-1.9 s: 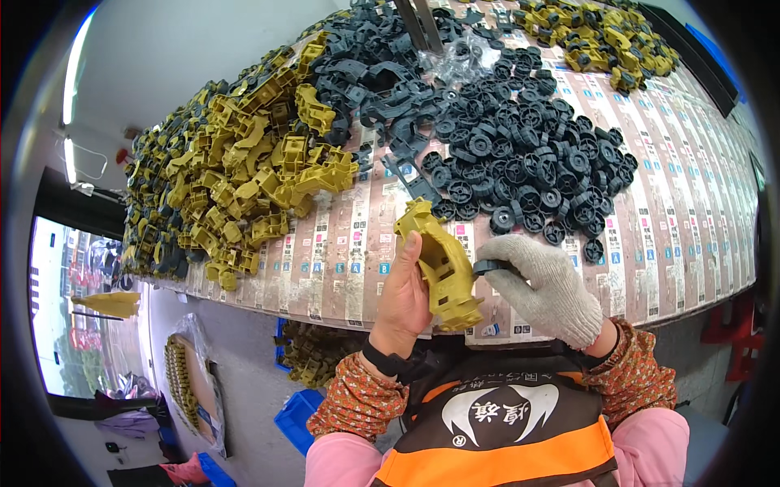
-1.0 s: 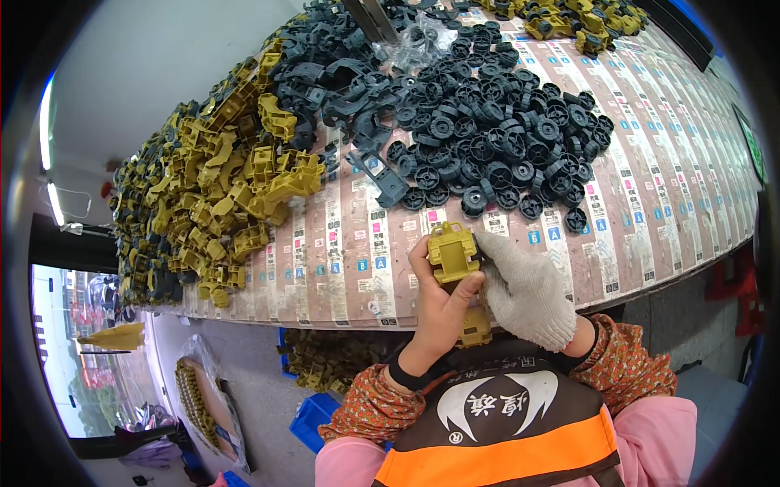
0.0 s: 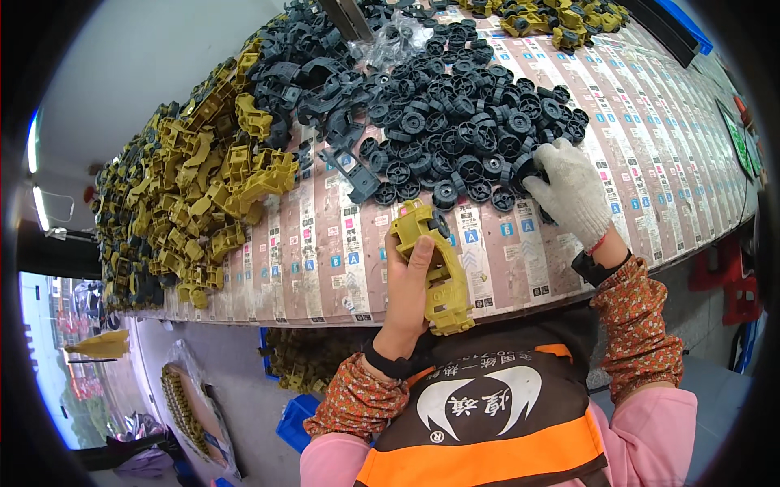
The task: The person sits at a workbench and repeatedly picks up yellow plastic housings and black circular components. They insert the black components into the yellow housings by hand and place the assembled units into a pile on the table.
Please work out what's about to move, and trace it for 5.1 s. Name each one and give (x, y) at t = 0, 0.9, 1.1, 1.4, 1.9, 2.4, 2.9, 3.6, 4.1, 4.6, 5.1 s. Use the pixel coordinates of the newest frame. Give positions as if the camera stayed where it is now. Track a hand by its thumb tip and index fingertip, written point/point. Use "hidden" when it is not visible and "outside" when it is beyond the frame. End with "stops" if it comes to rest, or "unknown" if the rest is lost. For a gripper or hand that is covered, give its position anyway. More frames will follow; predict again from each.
yellow plastic housing: (435, 268) (416, 261) (419, 260) (449, 263) (482, 266) (458, 276) (469, 293) (483, 304) (450, 284) (453, 267) (438, 263)
black plastic wheel: (440, 224) (405, 215) hidden hidden hidden hidden hidden hidden hidden hidden hidden
black plastic wheel: (526, 168) (470, 282) (470, 286) hidden hidden hidden hidden hidden hidden hidden hidden
black plastic wheel: (547, 215) (547, 215) (547, 215) (547, 215) (547, 215) (549, 207) (501, 235) (473, 231) (454, 229) (450, 213) (428, 211)
black plastic wheel: hidden hidden hidden hidden hidden hidden hidden hidden (526, 177) (497, 250) (483, 282)
left hand: (421, 235)/(421, 222) (400, 240)/(381, 222) (421, 254)/(379, 224) (467, 262)/(426, 216) (407, 271)/(427, 220) (450, 246)/(442, 221) (470, 265)/(462, 237) (501, 298)/(479, 243) (441, 252)/(436, 224) (439, 237)/(425, 204) (419, 234)/(393, 204)
right hand: (535, 177)/(546, 168) (483, 299)/(474, 269) (483, 309)/(470, 279) (494, 289)/(480, 268) (537, 275)/(528, 256) (555, 213)/(564, 203) (505, 245)/(504, 221) (519, 276)/(509, 254) (539, 186)/(540, 173) (508, 259)/(502, 248) (499, 297)/(489, 274)

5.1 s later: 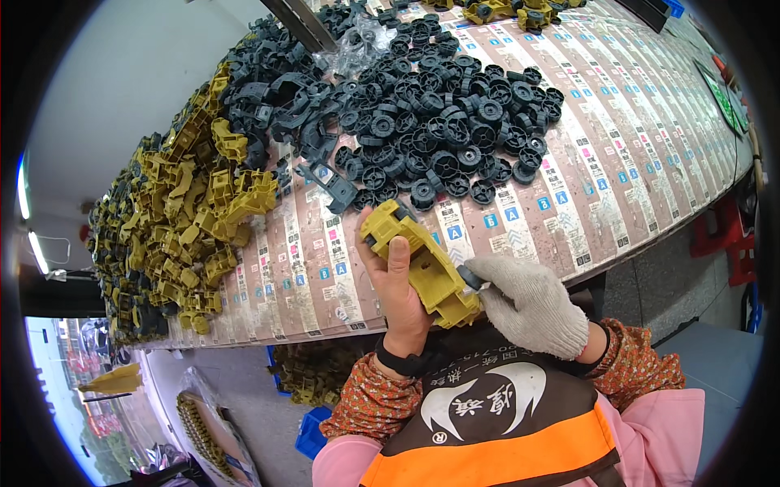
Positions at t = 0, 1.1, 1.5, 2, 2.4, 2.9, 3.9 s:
yellow plastic housing: (422, 264) (460, 67) outside hidden hidden hidden hidden
dark grey plastic chassis piece: (331, 185) (331, 185) (331, 185) (331, 185) (331, 185) (328, 181) (320, 151)
left hand: (398, 237)/(371, 210) (347, 241)/(328, 223) (304, 260)/(293, 247) (295, 150)/(290, 142) (335, 191)/(302, 172) (340, 176)/(311, 159) (308, 139)/(305, 134)
right hand: (489, 291)/(475, 269) (497, 83)/(499, 89) outside (517, 181)/(500, 163) (525, 264)/(517, 259) stops

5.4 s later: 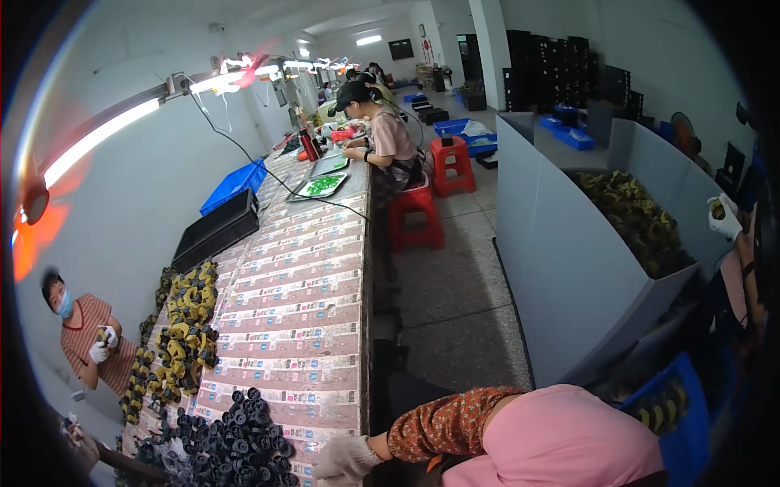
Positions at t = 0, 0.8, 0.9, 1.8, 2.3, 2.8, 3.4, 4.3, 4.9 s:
right hand: (333, 479)/(333, 475) (336, 474)/(326, 468) (335, 476)/(325, 470) (329, 459)/(320, 463) outside outside outside outside outside

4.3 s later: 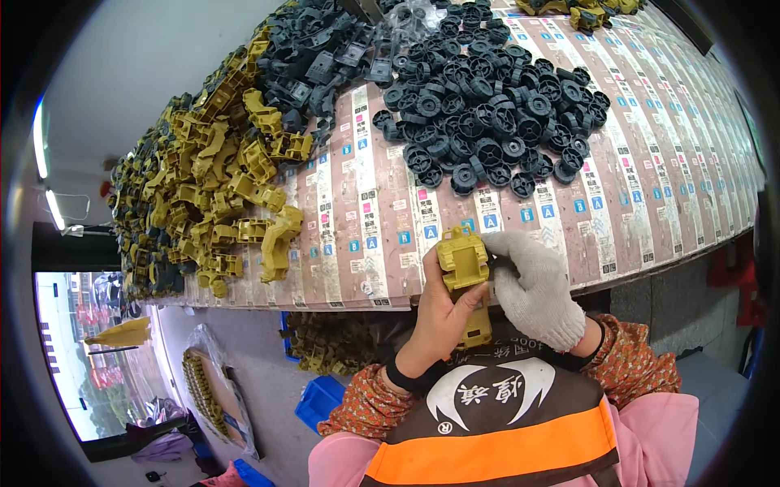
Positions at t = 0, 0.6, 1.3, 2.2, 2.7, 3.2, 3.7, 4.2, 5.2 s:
yellow plastic housing: (467, 282) (487, 280) (441, 271) (434, 261) (442, 270) (473, 311) (450, 262) (457, 287) (492, 288)
black plastic wheel: (492, 259) (468, 243) (441, 226) (428, 216) (450, 229) hidden hidden hidden hidden
black plastic wheel: (522, 185) (522, 185) (519, 205) (489, 279) (461, 261) (433, 243) (406, 227) (429, 233) (474, 245)
black plastic wheel: hidden hidden hidden (533, 175) (533, 175) (533, 175) (533, 175) (499, 229) (513, 245)
left hand: (482, 283)/(449, 241) (499, 291)/(476, 242) (436, 256)/(440, 242) (441, 252)/(410, 228) (471, 278)/(403, 242) (480, 296)/(469, 234) (443, 236)/(443, 218) (443, 255)/(447, 226) (506, 274)/(479, 215)
right hand: (506, 266)/(491, 240) (519, 288)/(506, 259) (525, 214)/(520, 194) (498, 293)/(493, 268) (499, 307)/(487, 285) (518, 296)/(497, 269) (536, 197)/(542, 189) (502, 233)/(502, 218) (559, 200)/(557, 196)

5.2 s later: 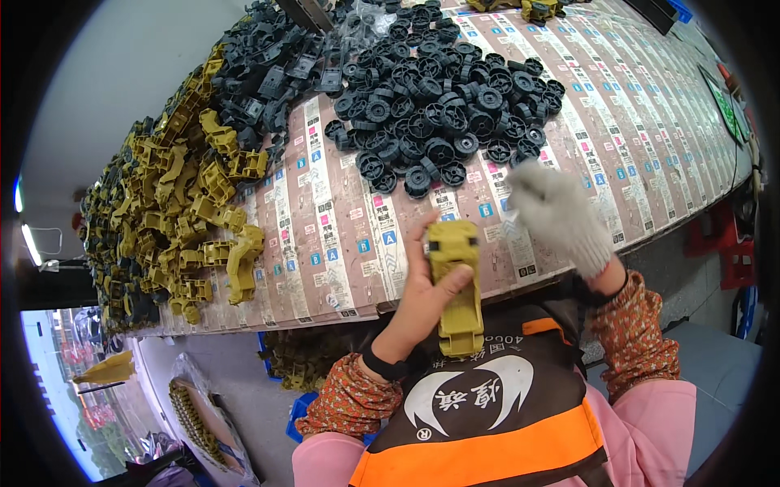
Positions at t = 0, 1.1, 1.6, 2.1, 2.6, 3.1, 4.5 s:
yellow plastic housing: (457, 287) (404, 269) (401, 278) (391, 127) outside hidden hidden
yellow plastic housing: (244, 262) (244, 262) (244, 262) (244, 262) (244, 262) (264, 232) (430, 271)
black plastic wheel: (434, 246) (349, 248) hidden hidden hidden hidden hidden
black plastic wheel: (473, 241) (387, 215) (383, 229) (348, 112) hidden hidden hidden
black plastic wheel: (498, 152) (457, 275) (436, 227) (415, 182) hidden hidden hidden
left hand: (470, 271)/(436, 215) (404, 247)/(343, 216) (416, 266)/(320, 246) (375, 203)/(326, 172) (232, 281)/(210, 275) (261, 241)/(237, 237) (431, 264)/(433, 241)
right hand: (517, 191)/(515, 187) (468, 290)/(455, 260) (468, 316)/(451, 276) (424, 171)/(431, 144) outside (515, 119)/(500, 102) (473, 227)/(453, 198)

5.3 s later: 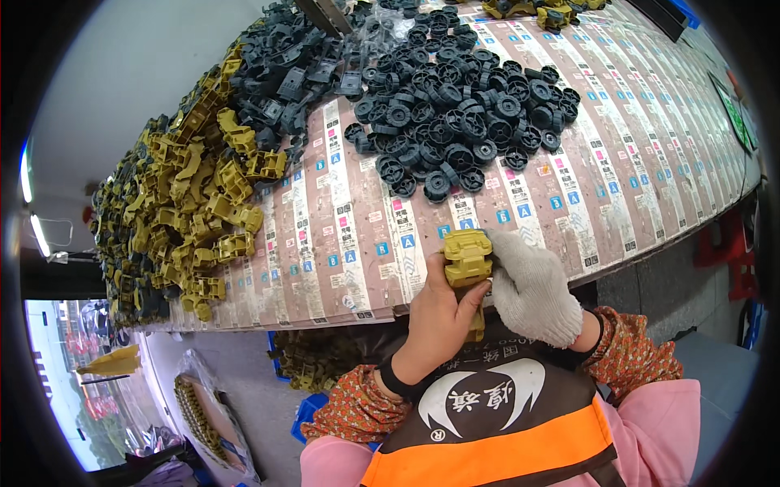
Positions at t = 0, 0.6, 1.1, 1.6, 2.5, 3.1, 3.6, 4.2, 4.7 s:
yellow plastic housing: (468, 274) (432, 269) (417, 261) (418, 261) (468, 284) (427, 257) (445, 266) (455, 266) (460, 269)
black plastic wheel: (456, 219) (439, 217) (398, 207) (402, 212) hidden hidden hidden hidden hidden
black plastic wheel: (516, 161) (512, 157) (475, 248) (463, 270) hidden hidden hidden hidden hidden
black plastic wheel: hidden hidden hidden hidden hidden hidden (569, 138) (563, 141) (503, 232)
left hand: (486, 283)/(448, 256) (434, 251)/(430, 238) (411, 245)/(414, 231) (420, 248)/(403, 231) (482, 286)/(466, 242) (413, 248)/(407, 222) (446, 258)/(436, 229) (453, 257)/(450, 233) (450, 253)/(460, 235)
right hand: (501, 269)/(490, 240) (522, 157)/(523, 148) (487, 254)/(475, 237) (484, 289)/(470, 261) (496, 265)/(479, 228) (567, 123)/(562, 116) (581, 136)/(577, 127) (568, 152)/(565, 127) (518, 246)/(498, 213)

